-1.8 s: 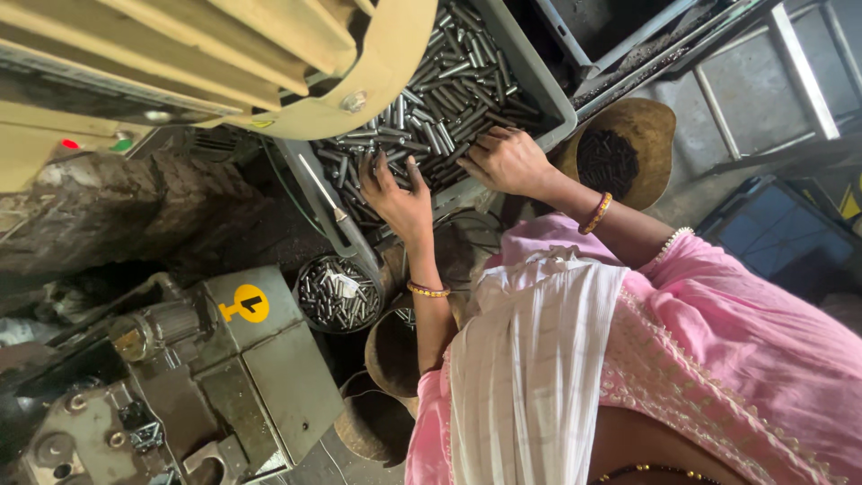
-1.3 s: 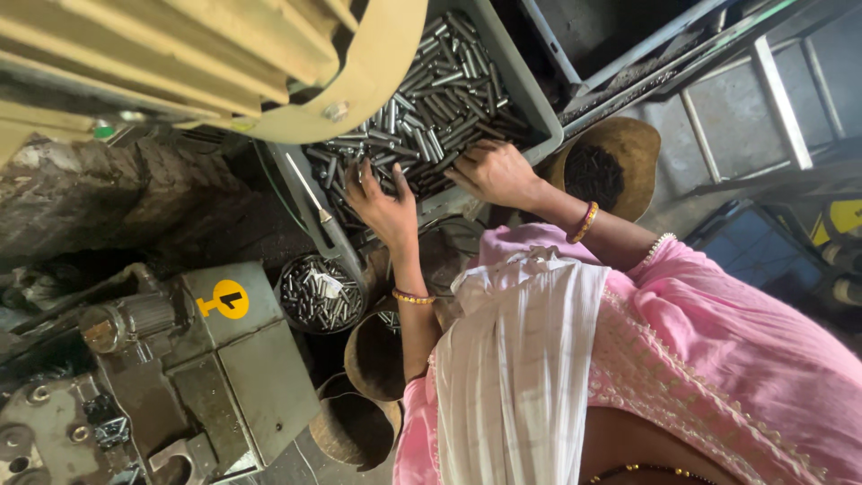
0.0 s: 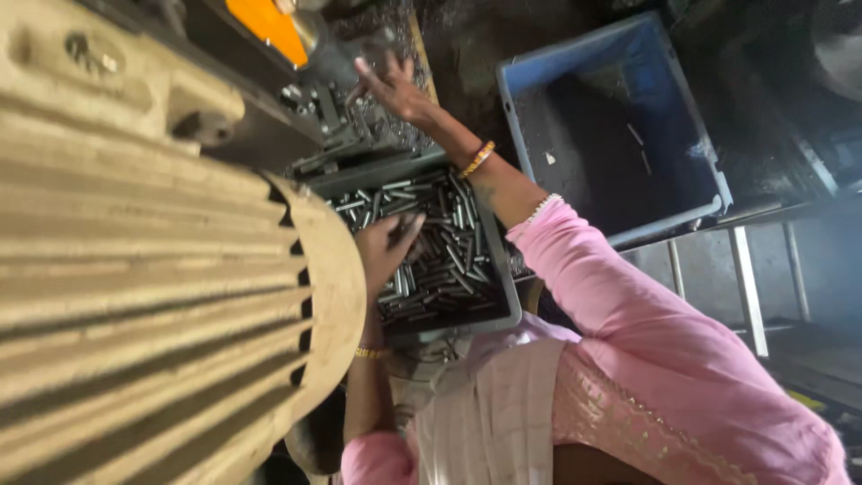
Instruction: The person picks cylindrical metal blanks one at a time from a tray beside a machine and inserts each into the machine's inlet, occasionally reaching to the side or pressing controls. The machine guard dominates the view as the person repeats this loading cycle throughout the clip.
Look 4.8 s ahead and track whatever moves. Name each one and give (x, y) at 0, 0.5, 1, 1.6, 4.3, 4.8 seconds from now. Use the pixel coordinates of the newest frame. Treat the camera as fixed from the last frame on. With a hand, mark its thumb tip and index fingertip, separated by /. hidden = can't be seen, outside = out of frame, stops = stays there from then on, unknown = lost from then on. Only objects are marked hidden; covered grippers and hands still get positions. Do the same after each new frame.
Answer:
left hand: (418, 223)/(414, 233) (376, 301)/(368, 300) (380, 301)/(364, 292) (387, 299)/(372, 284) (390, 291)/(378, 299) (393, 312)/(373, 292)

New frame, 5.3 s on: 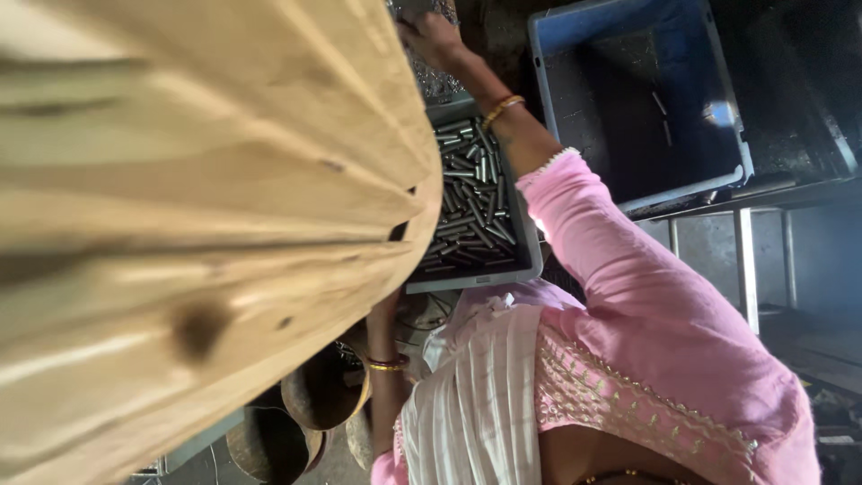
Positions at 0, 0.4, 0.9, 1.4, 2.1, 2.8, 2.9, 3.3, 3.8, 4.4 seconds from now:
left hand: (404, 261)/(391, 241) outside outside (417, 190)/(407, 176) (178, 107)/(93, 114) (398, 233)/(385, 223) (393, 230)/(382, 222) (385, 233)/(375, 226) (376, 233)/(362, 228) (366, 233)/(354, 228)

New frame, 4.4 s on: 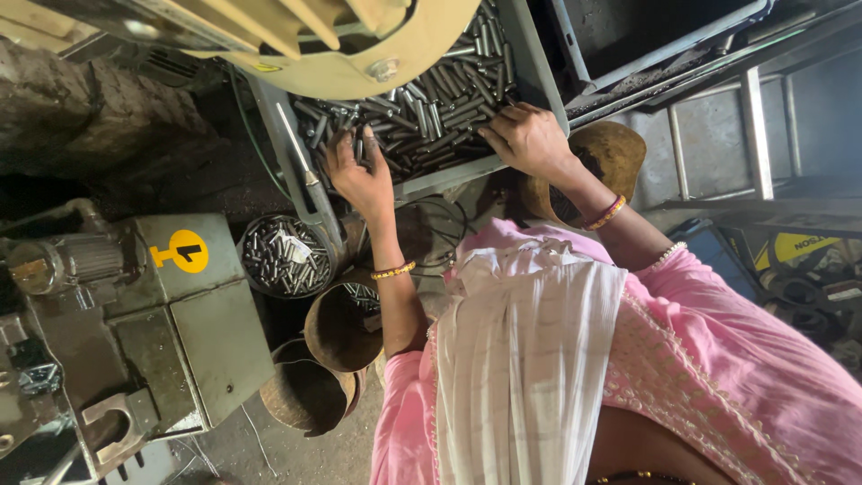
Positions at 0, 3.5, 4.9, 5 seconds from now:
metal hand tool with grey handle: (310, 178) (310, 178) (310, 91) (315, 91)
left hand: (368, 130)/(353, 129) (362, 228)/(294, 241) (334, 79)/(316, 97) (338, 80)/(321, 94)
right hand: (483, 134)/(499, 131) outside (614, 92)/(620, 90) (598, 89)/(604, 87)

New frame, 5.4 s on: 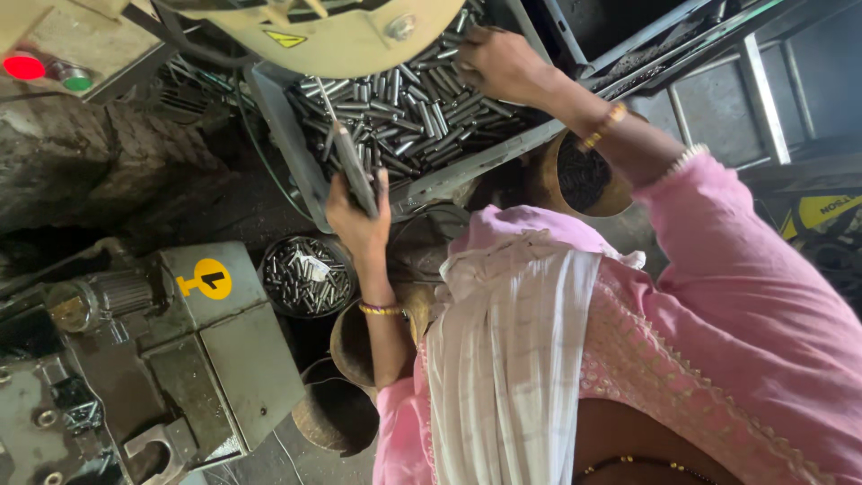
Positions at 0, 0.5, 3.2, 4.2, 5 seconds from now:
metal hand tool with grey handle: (342, 140) (335, 165) stops
left hand: (383, 171)/(357, 171) (388, 246)/(332, 217) (393, 161)/(374, 158) unknown
right hand: (460, 76)/(459, 58) (411, 63)/(382, 36) outside outside (480, 115)/(472, 94)

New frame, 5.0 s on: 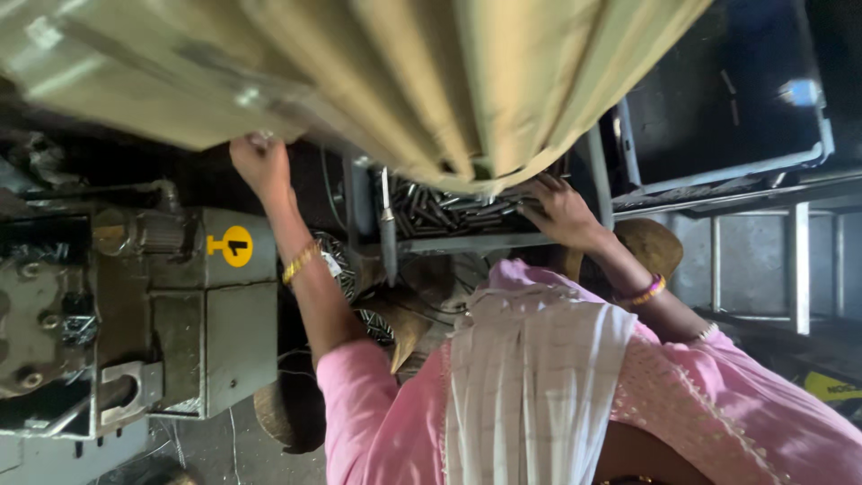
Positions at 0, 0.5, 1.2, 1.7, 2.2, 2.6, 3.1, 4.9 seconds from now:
cylindrical metal blank: hidden hidden hidden hidden (530, 207) (513, 213) (489, 207) hidden
left hand: (286, 108)/(232, 92) (250, 49)/(161, 78) (460, 198)/(446, 192) (455, 195)/(439, 196) (434, 207)/(424, 204) (419, 211)/(408, 203) (411, 239)/(397, 225) (401, 279)/(392, 279)
right hand: (520, 208)/(519, 187) (517, 220)/(525, 214) (538, 99)/(532, 84) (514, 85)/(514, 76) (525, 211)/(528, 192) (510, 220)/(513, 203) (489, 214)/(491, 196) unknown

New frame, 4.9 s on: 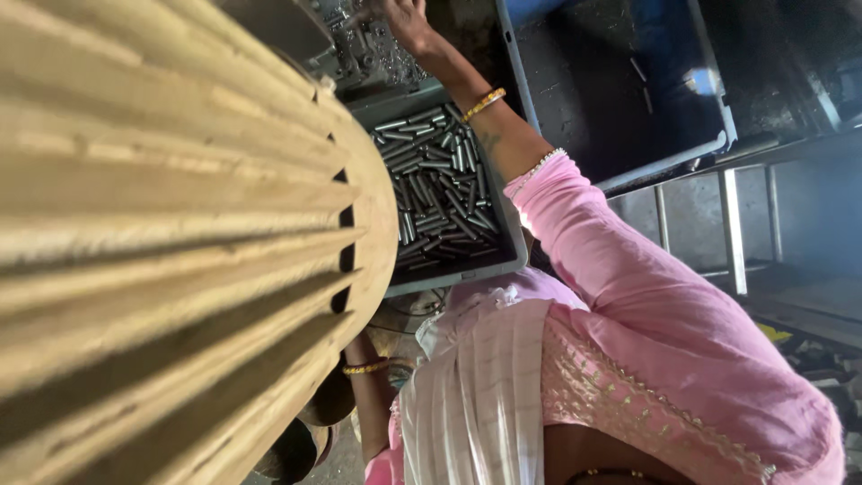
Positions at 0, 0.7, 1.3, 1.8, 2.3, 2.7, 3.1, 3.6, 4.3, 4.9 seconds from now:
left hand: (366, 291)/(357, 292) (380, 231)/(362, 221) (371, 228)/(364, 219) (380, 226)/(375, 229) (378, 222)/(370, 226) (387, 220)/(381, 225) (389, 220)/(384, 227) (385, 221)/(380, 229) (392, 244)/(376, 232) (387, 258)/(380, 253)

